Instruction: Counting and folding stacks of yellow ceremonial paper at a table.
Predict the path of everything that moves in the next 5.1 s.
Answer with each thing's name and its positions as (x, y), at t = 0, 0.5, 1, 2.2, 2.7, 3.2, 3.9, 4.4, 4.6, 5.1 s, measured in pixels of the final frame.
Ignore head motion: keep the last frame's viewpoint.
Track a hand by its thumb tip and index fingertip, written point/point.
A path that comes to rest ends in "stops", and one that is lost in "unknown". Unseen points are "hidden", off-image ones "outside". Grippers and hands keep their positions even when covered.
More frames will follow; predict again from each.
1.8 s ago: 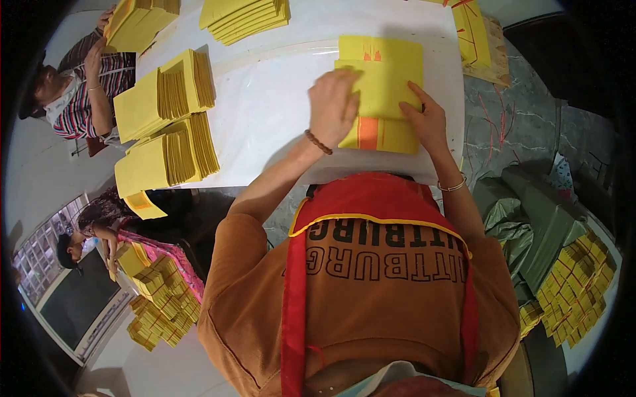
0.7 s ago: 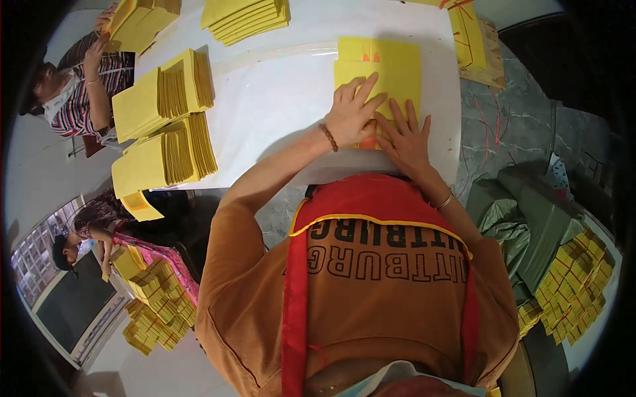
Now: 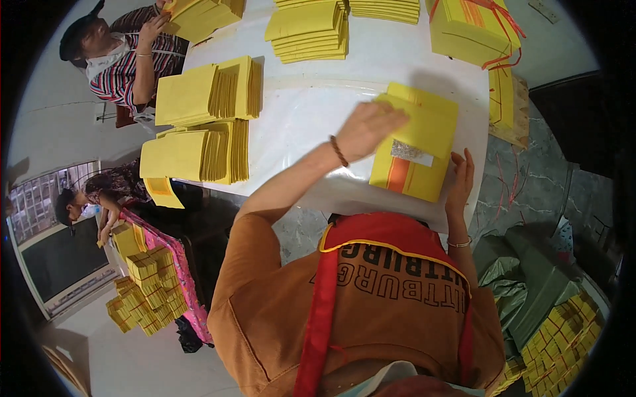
folded yellow paper bundle: (412, 123) (303, 12) (308, 20) (292, 28) stops
folded yellow paper bundle with silver foil: (405, 171) (405, 171) (405, 171) (417, 147) (418, 141) (418, 139) (419, 138) (418, 144) (414, 161) (417, 133)
left hand: (389, 131)/(405, 120) (278, 34)/(291, 16) (282, 49)/(303, 26) (391, 187)/(402, 172) (393, 170)/(393, 168) (392, 166)/(394, 165) (387, 182)/(401, 159) (377, 151)/(397, 151) (376, 161)/(392, 156) (387, 133)/(383, 130)
right hand: (463, 162)/(465, 149) (447, 166)/(450, 153) (449, 165)/(453, 153) (443, 164)/(435, 161) (444, 163)/(435, 159) (449, 163)/(436, 160) (432, 173)/(436, 160) (431, 179)/(432, 163) (429, 182)/(428, 170) (434, 147)/(446, 131)

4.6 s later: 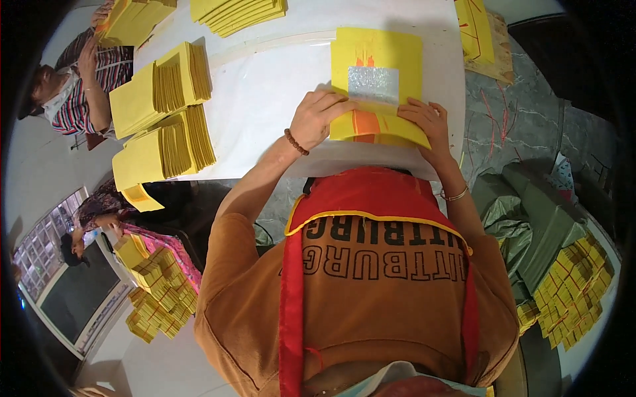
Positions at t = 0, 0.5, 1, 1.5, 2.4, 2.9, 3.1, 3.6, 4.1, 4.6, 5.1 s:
folded yellow paper bundle with silver foil: (378, 107) (378, 76) (376, 74) (377, 73) (378, 76) (378, 76) (377, 76) (375, 69) outside outside outside
left hand: (338, 114)/(354, 106) (346, 82)/(343, 80) (346, 76)/(345, 76) (359, 85)/(363, 69) (382, 90)/(386, 66) (387, 97)/(386, 67) (381, 105)/(384, 75) (361, 86)/(376, 67) (201, 15)/outside (220, 12)/outside (225, 21)/outside
right hand: (404, 127)/(400, 115) (403, 89)/(414, 70) (400, 83)/(408, 66) (401, 81)/(409, 65) (380, 124)/(385, 95) (390, 121)/(405, 93) (389, 122)/(403, 93) (393, 122)/(422, 91) (393, 126)/(406, 99) stops

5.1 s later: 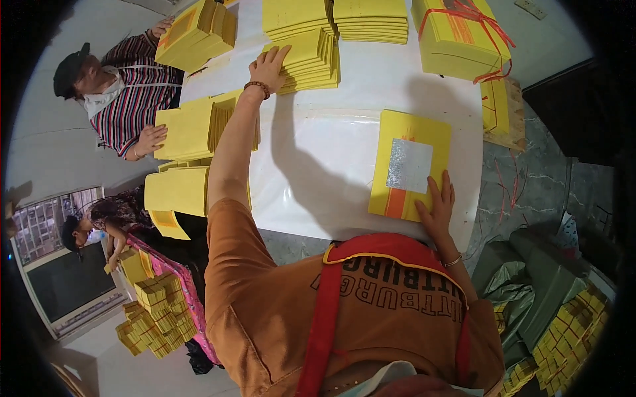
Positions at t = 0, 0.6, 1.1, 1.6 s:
folded yellow paper bundle with silver foil: (295, 49) (291, 42) (307, 56) (307, 59)
left hand: (279, 77)/(288, 48) (266, 54)/(268, 66) (286, 63)/(285, 66) (284, 65)/(291, 68)
right hand: (418, 202)/(431, 179) (418, 144)/(424, 120) (314, 58)/(320, 52) (322, 63)/(330, 52)

